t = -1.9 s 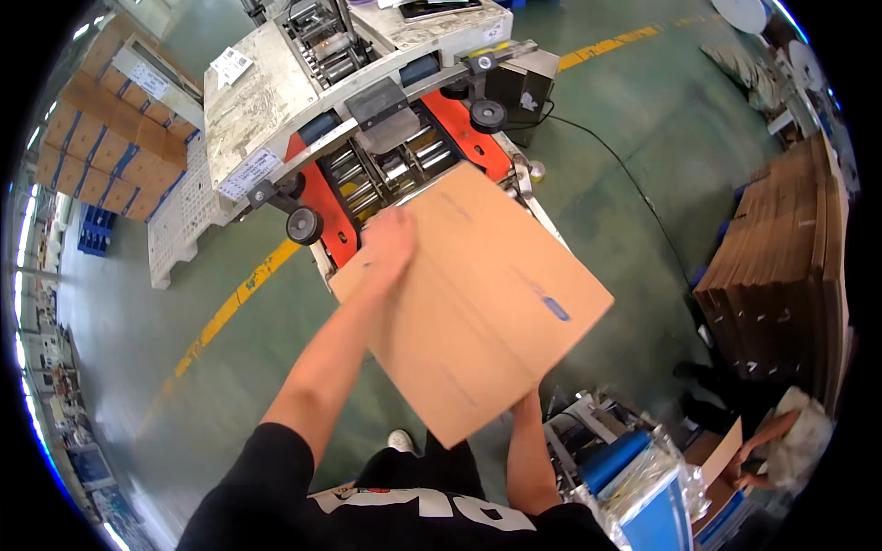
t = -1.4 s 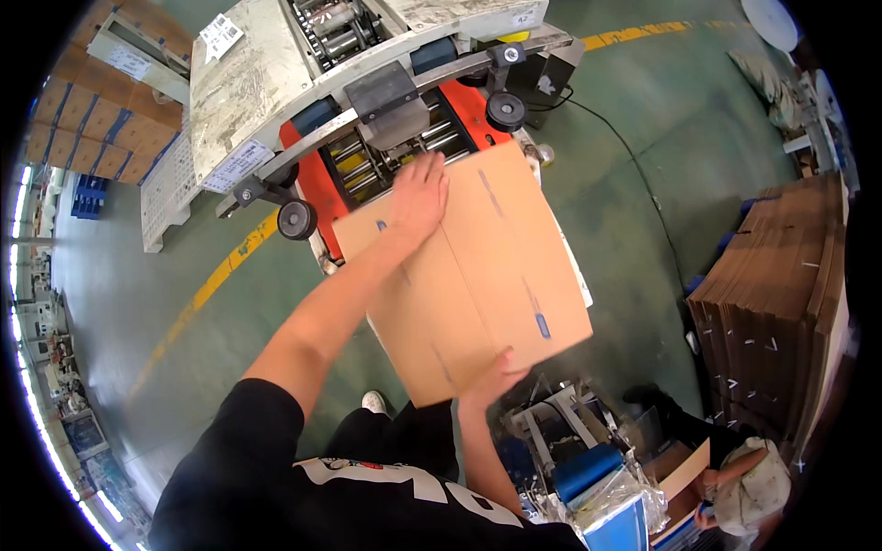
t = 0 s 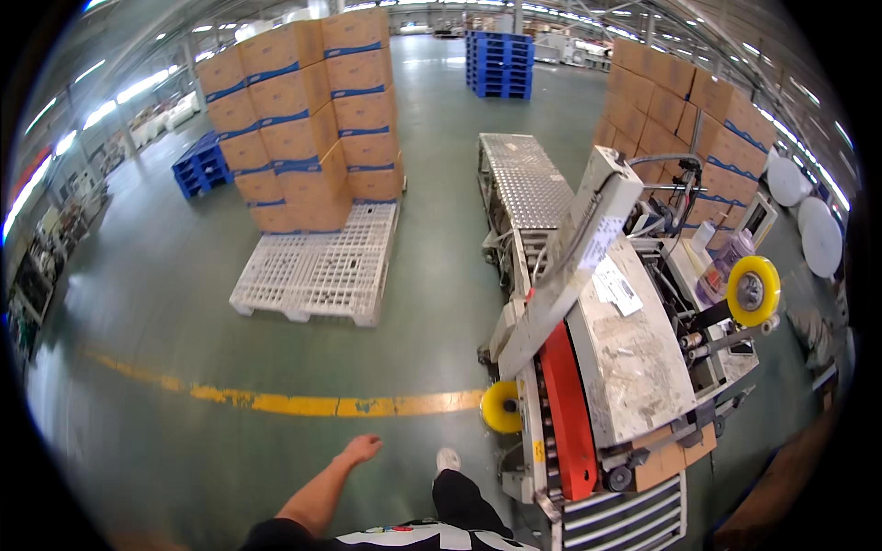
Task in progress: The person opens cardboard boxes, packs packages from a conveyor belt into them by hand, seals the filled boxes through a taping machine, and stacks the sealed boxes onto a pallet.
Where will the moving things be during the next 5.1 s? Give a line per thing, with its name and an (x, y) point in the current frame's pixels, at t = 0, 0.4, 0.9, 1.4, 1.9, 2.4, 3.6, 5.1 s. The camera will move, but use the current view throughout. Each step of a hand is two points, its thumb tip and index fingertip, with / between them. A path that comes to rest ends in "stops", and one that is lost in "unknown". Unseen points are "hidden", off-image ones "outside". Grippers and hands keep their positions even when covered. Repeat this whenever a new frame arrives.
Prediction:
closed brown cardboard box: (668, 452) (668, 452) (668, 452) (683, 444) (656, 434) hidden (616, 288) (513, 173)
left hand: (384, 445)/(380, 441) (346, 373)/(344, 377) (401, 256)/(399, 260) (414, 314)/(412, 317) (472, 311)/(466, 310) (438, 318)/(433, 317) (419, 246)/(415, 256) (462, 207)/(472, 209)
right hand: (569, 488)/(559, 494) (501, 381)/(496, 387) (574, 538)/(568, 535) (682, 473)/(673, 479) (665, 454)/(649, 452) (560, 543)/(554, 543) (561, 341)/(574, 354) (583, 192)/(574, 194)

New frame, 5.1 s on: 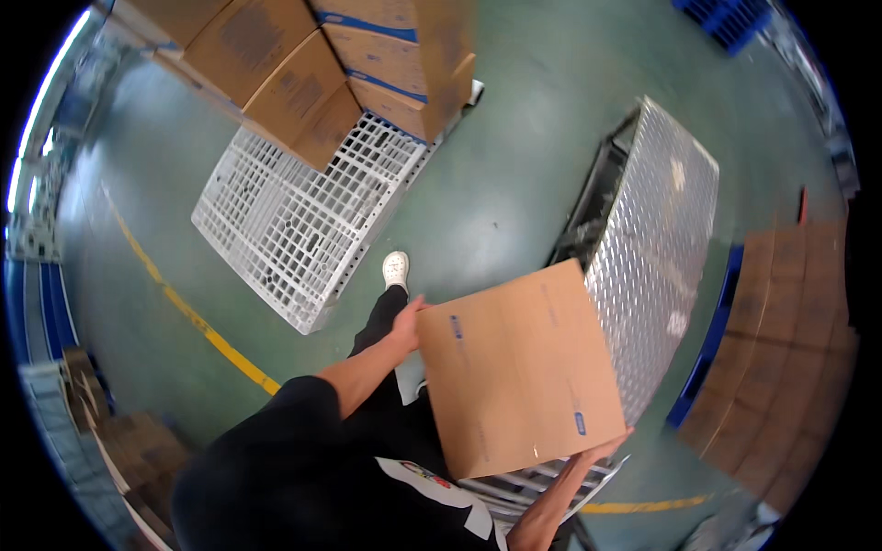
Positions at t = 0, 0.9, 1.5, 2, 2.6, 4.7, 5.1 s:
closed brown cardboard box: (521, 369) (328, 119) (328, 119) hidden hidden hidden hidden
left hand: (420, 295)/(436, 307) (309, 187)/(318, 198) (290, 262)/(302, 266) (416, 385)/(425, 377) (313, 488)/(317, 482) outside outside
right hand: (628, 429)/(619, 411) (397, 163)/(409, 181) (421, 121)/(432, 128) (286, 265)/(295, 258) (253, 344)/(254, 332) unknown

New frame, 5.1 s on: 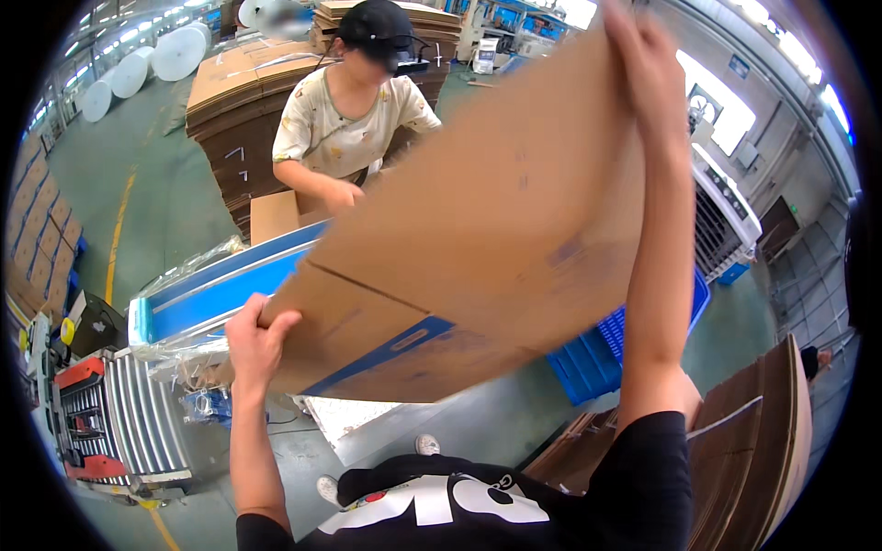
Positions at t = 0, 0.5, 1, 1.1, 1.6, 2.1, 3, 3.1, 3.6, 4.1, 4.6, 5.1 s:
brown cardboard box with blue print: (475, 248) (440, 314) (458, 328) (463, 347) (451, 364) (440, 358) (325, 430) (320, 435) (343, 423) (417, 402) (407, 397) (401, 388)
left hand: (302, 315)/(279, 312) (357, 328)/(338, 331) (300, 276)/(287, 257) (292, 303)/(277, 276) (450, 337)/(451, 313) (384, 262)/(369, 259) (286, 465)/(262, 446) (264, 477)/(243, 464) (240, 482)/(251, 460) (305, 400)/(312, 389) (289, 435)/(291, 425) (327, 435)/(292, 433)
right hand: (602, 25)/(607, 41) (491, 285)/(498, 251) (560, 313)/(565, 313) (564, 319)/(570, 318) (496, 399)/(465, 395) (497, 343)/(498, 317) (383, 424)/(381, 380) (388, 397)/(389, 370) (474, 435)/(457, 409) (510, 469)/(493, 461) (516, 365)/(528, 369) (474, 356)/(486, 328)

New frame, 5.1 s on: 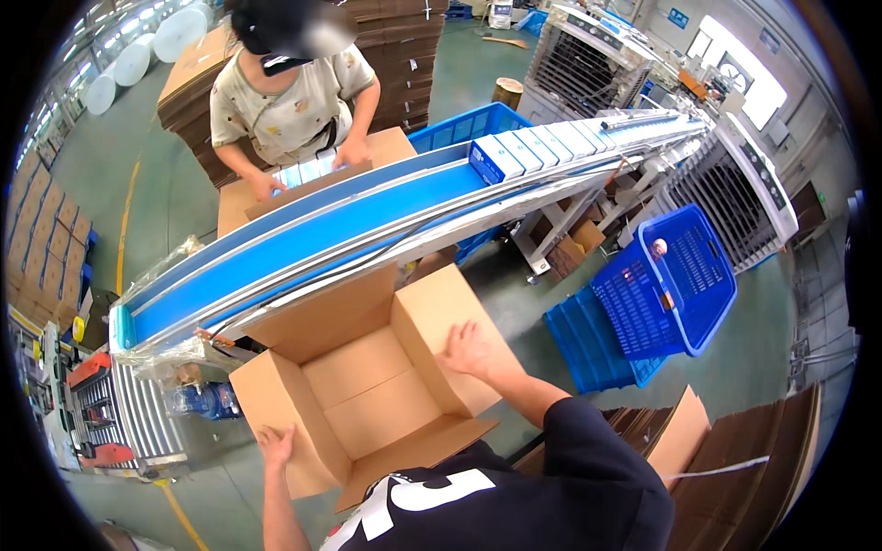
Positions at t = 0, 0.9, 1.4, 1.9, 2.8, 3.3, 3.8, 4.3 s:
brown cardboard box with blue print: (365, 386) (368, 379) (364, 378) (368, 381) (368, 378) (371, 376) (393, 364) (414, 372)
left hand: (293, 428)/(263, 423) (306, 392)/(291, 388) (308, 395)/(289, 386) (312, 398)/(296, 387) (316, 396)/(297, 386) (305, 400)/(291, 383) (314, 381)/(299, 364) (352, 248)/(351, 246)
right hand: (447, 355)/(463, 324) (427, 343)/(431, 336) (426, 339)/(432, 336) (430, 339)/(436, 336) (434, 337)/(442, 334) (430, 338)/(437, 337) (466, 321)/(463, 320) (519, 144)/(529, 144)

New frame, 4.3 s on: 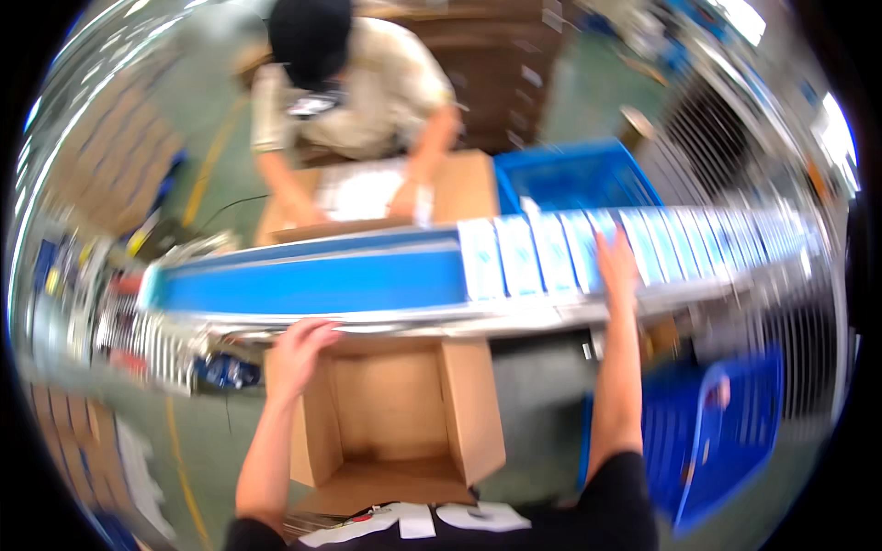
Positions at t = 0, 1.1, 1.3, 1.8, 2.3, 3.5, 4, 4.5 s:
row of blue and white tissue packs: (535, 255) (402, 482) (403, 472) stops
row of blue and white tissue packs: hidden hidden hidden (605, 254) (560, 261) (406, 448) stops
row of blue and white tissue packs: hidden hidden hidden hidden hidden hidden (668, 248) (643, 257)
left hand: (321, 331)/(328, 323) (366, 466)/(364, 465) (375, 460)/(373, 452) (344, 422)/(346, 423) (357, 290)/(377, 285) (386, 439)/(390, 434) (370, 448)/(368, 425) (397, 439)/(397, 422)
right hand: (589, 234)/(606, 233) (424, 466)/(435, 448) (422, 461)/(438, 448) (564, 357)/(553, 350) (619, 236)/(639, 244) (416, 428)/(432, 423) (536, 365)/(512, 363) (689, 233)/(702, 233)

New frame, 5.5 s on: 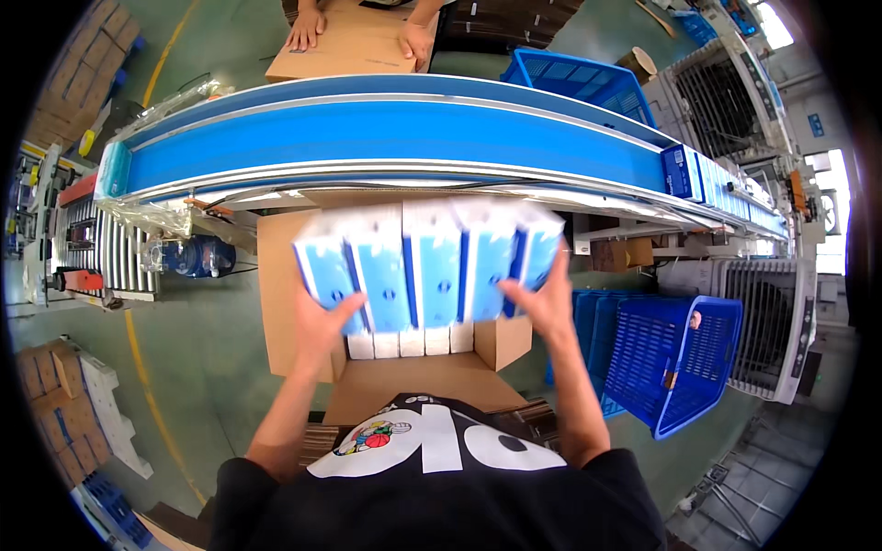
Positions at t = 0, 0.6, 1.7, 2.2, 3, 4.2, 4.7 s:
row of blue and white tissue packs: (430, 269) (403, 278) stops
row of blue and white tissue packs: (703, 179) (703, 179) (645, 175) (485, 106) (413, 248) (405, 232) (404, 232)
left hand: (364, 289)/(325, 245) (388, 256)/(382, 254) (418, 246)/(424, 243) (444, 98)/(413, 81) (365, 261)/(328, 244) (384, 270)/(370, 255) (461, 295)/(454, 277)
right hand: (501, 277)/(551, 225) (404, 260)/(416, 254) (689, 171)/(690, 182) (548, 124)/(560, 106) (463, 256)/(481, 214) (443, 283)/(440, 258) (686, 160)/(692, 158)

